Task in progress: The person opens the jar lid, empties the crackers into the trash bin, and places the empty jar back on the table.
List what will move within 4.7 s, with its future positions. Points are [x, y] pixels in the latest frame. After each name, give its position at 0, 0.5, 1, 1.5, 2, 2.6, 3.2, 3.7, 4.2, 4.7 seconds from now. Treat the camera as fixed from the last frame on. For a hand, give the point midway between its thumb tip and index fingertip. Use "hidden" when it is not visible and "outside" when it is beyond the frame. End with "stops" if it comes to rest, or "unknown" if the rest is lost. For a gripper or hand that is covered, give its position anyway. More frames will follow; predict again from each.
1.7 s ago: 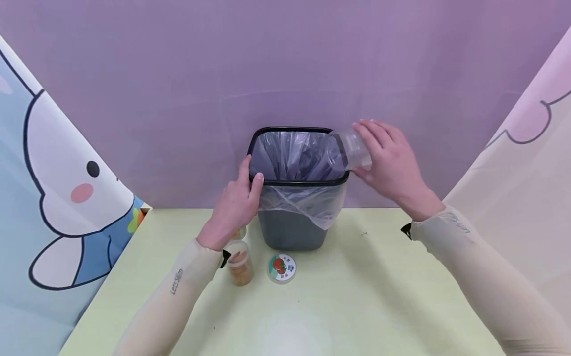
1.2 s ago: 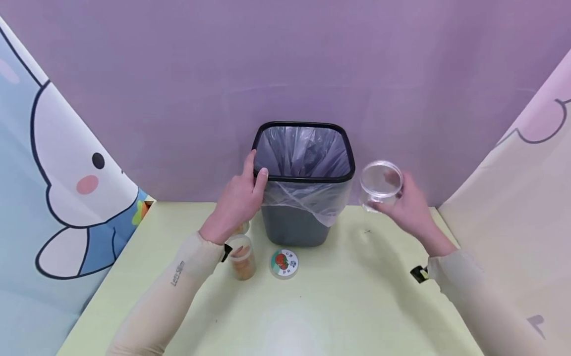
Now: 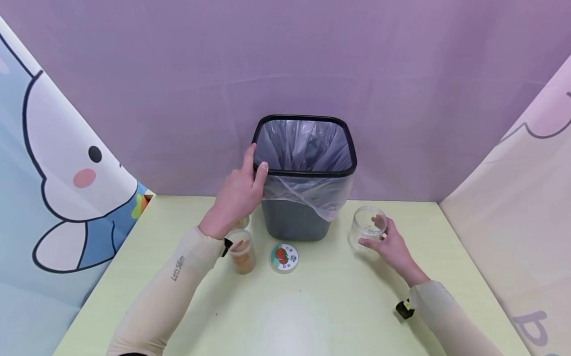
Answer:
narrow clear cracker jar: [242, 253] [242, 253] [242, 253] [242, 253] [242, 253] [242, 253] [242, 253] [242, 256] [246, 258] [255, 267]
clear plastic jar lid: [239, 242] [239, 242] [239, 242] [239, 242] [239, 242] [239, 242] [239, 242] [240, 243] [242, 248] [251, 255]
left hand: [258, 153] [258, 153] [259, 153] [258, 153] [258, 153] [258, 155] [250, 214] [254, 244] [251, 254] [255, 262]
right hand: [368, 228] [374, 219] [351, 230] [308, 256] [283, 253] [263, 251] [250, 252] [243, 252] [242, 256] [249, 263]

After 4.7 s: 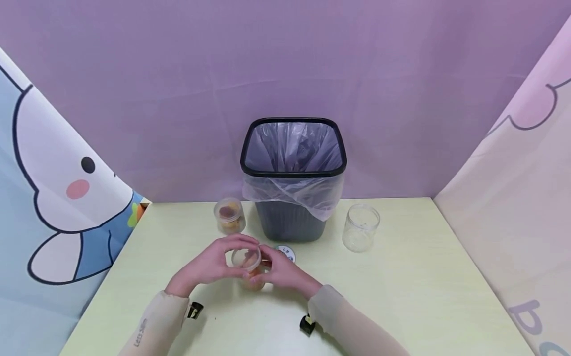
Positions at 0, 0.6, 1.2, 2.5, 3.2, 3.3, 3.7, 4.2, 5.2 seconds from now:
narrow clear cracker jar: [251, 269] [281, 279] [292, 279] stops
clear plastic jar lid: [246, 257] [280, 270] [292, 269] stops
left hand: [252, 264] [279, 272] [292, 271] [292, 267] [288, 264] [289, 264] [292, 267] stops
right hand: [247, 266] [278, 280] [290, 278] stops

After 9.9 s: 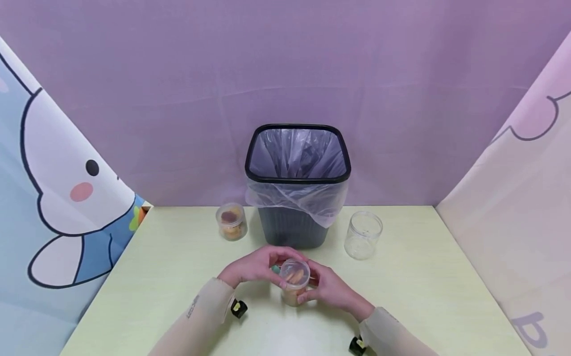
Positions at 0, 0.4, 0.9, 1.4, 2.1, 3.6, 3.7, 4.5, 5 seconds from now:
clear plastic jar lid: [294, 274] [295, 272] [295, 272] [286, 262] [252, 250] [255, 256] stops
left hand: [294, 275] [294, 277] [295, 280] [286, 270] [252, 252] [258, 258] [258, 257] [246, 231] [240, 196]

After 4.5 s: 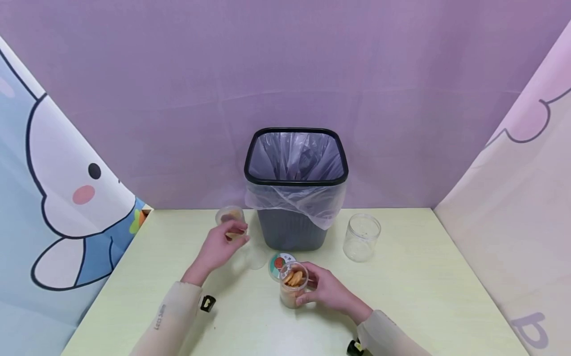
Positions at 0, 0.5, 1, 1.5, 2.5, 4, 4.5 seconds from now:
narrow clear cracker jar: [294, 285] [293, 285] [293, 284] [293, 285] [329, 252] [365, 159] [352, 143]
left hand: [245, 233] [239, 199] [252, 185] [256, 178] [257, 177] [252, 170] [252, 168]
right hand: [292, 284] [292, 284] [291, 284] [291, 285] [328, 248] [360, 158] [350, 144]

